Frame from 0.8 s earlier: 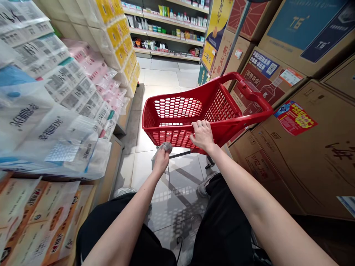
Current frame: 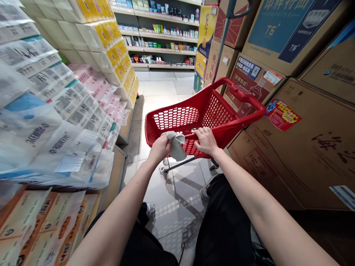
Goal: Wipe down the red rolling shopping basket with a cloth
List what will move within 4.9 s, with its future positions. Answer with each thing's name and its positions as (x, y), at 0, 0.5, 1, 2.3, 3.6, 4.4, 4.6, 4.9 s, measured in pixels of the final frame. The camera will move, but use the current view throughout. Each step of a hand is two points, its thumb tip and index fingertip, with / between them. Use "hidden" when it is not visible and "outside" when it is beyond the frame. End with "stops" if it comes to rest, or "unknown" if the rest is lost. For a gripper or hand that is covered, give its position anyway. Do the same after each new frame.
red rolling shopping basket: (195, 122) (197, 127) (196, 125) (168, 131) (165, 124) (160, 116) (157, 118) (158, 120)
grey cloth: (176, 145) (172, 139) (197, 144) (182, 145) (169, 161) (176, 152) (175, 153) (177, 156)
left hand: (173, 138)/(174, 139) (177, 144)/(171, 140) (169, 152)/(165, 154) (156, 168)/(154, 169) (171, 162)/(163, 162) (164, 151)/(156, 161) (166, 152)/(159, 160) (160, 153)/(153, 164)
right hand: (195, 141)/(194, 134) (178, 149)/(171, 139) (196, 140)/(193, 132) (180, 143)/(178, 139) (169, 163)/(172, 159) (171, 156)/(175, 150) (171, 156)/(176, 150) (172, 159)/(176, 153)

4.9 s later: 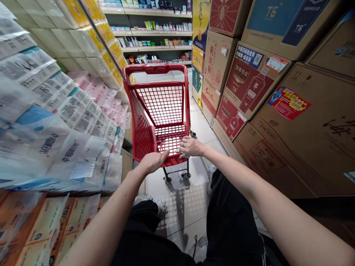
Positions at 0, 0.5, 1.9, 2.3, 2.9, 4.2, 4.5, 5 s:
grey cloth: (183, 154) (184, 148) (182, 146) (187, 141) (197, 151) (192, 146) stops
left hand: (167, 152)/(161, 163) (165, 147)/(160, 157) (166, 148)/(163, 154) (171, 148)/(168, 154) (174, 148)/(172, 153) unknown
right hand: (179, 157)/(182, 151) (180, 150)/(184, 146) (183, 145)/(177, 143) (192, 146)/(187, 145) (201, 149)/(200, 145) (192, 144)/(190, 139) (189, 145)/(190, 141) (188, 144)/(189, 140)

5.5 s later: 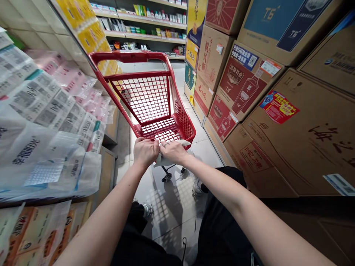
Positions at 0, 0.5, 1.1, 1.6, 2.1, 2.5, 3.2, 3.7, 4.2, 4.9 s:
red rolling shopping basket: (150, 111) (153, 112) (159, 113) (159, 115) (158, 119) (155, 115) (148, 111) (135, 114) (133, 118) (135, 116)
grey cloth: (168, 154) (186, 147) (184, 152) (189, 152) (194, 148) (201, 135) (191, 149) (188, 150) (188, 154) (194, 149)
left hand: (158, 142)/(156, 152) (163, 142)/(161, 152) (174, 148)/(172, 157) (184, 152)/(180, 158) (194, 160)/(188, 164) (192, 147)/(181, 155) (190, 143)/(180, 150) (183, 147)/(172, 154) (183, 155)/(175, 156) (184, 154)/(186, 147)
right hand: (164, 149)/(162, 148) (185, 146)/(187, 138) (180, 157)/(184, 150) (186, 140)/(189, 145) (192, 133)/(195, 140) (217, 125)/(207, 131) (191, 156)/(192, 148) (190, 153)/(188, 149) (188, 157)/(186, 156) (196, 149)/(191, 144)

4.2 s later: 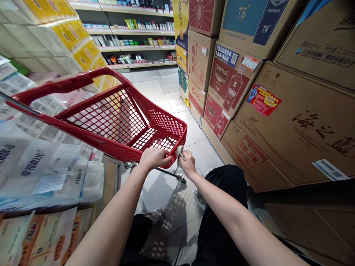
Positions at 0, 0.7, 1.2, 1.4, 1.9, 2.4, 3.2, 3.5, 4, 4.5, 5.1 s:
red rolling shopping basket: (119, 124) (121, 122) (119, 123) (120, 123) (119, 123) (119, 123) (118, 123) (118, 124) (124, 125) (130, 125) (129, 124)
grey cloth: (179, 154) (185, 149) (178, 159) (179, 154) (185, 146) (177, 160) (178, 158) (187, 126) (193, 124) (198, 126) (188, 135)
left hand: (172, 156)/(165, 157) (173, 154)/(176, 148) (173, 155)/(175, 149) (173, 154)/(175, 149) (172, 154)/(175, 149) (176, 148)/(173, 151) (174, 147)/(167, 155) (173, 145)/(165, 156) (153, 146)/(153, 145) (167, 142)/(163, 142) (172, 140)/(168, 139)
right hand: (180, 157)/(177, 156) (186, 148)/(182, 144) (180, 157)/(177, 151) (181, 155)/(177, 150) (189, 141)/(185, 139) (178, 159)/(177, 155) (181, 156)/(178, 152) (187, 130)/(187, 126) (188, 126)/(186, 127) (194, 128)/(195, 124) (187, 135)/(189, 126)

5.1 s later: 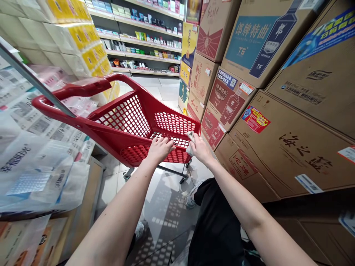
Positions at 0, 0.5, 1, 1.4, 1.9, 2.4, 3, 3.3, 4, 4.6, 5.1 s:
red rolling shopping basket: (139, 128) (141, 128) (138, 131) (136, 130) (142, 131) (142, 134) stops
grey cloth: (191, 143) (192, 149) (174, 141) (169, 143) (198, 142) (198, 141) (176, 140) (187, 139) (181, 143) (143, 144) (176, 142)
left hand: (175, 147)/(171, 146) (145, 140)/(142, 140) (153, 142)/(149, 143) (152, 143)/(147, 144) (157, 142)/(153, 144) (134, 143)/(126, 144) stops
right hand: (191, 144)/(192, 136) (190, 152)/(190, 142) (174, 146)/(178, 137) (168, 147)/(173, 139) (197, 146)/(199, 139) (198, 144)/(200, 138) (171, 144)/(174, 140) (189, 137)/(189, 136) (185, 145)/(182, 141) (146, 145)/(149, 144) (178, 144)/(180, 142)

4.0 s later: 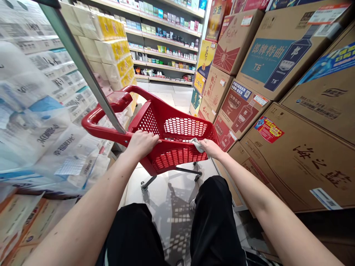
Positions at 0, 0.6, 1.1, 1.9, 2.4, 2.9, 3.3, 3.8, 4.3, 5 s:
red rolling shopping basket: (164, 134) (164, 135) (165, 133) (169, 126) (165, 124) (163, 128) stops
grey cloth: (197, 144) (165, 142) (192, 143) (198, 133) (166, 131) (203, 135) (200, 135) (182, 136) (171, 143) (183, 141)
left hand: (161, 141)/(154, 142) (160, 141)/(155, 141) (160, 140)/(154, 141) (168, 132)/(162, 134) (162, 131)/(155, 132) (156, 135)/(149, 136) (162, 135)/(154, 135) (161, 136)/(153, 137) (163, 135)/(157, 137) (163, 134)/(158, 137)
right hand: (200, 147)/(198, 143) (168, 143)/(169, 142) (194, 145)/(196, 143) (199, 134)/(200, 133) (169, 133)/(171, 132) (205, 136)/(205, 135) (202, 135)/(202, 135) (184, 137)/(185, 136) (173, 147)/(169, 145) (184, 145)/(180, 141)

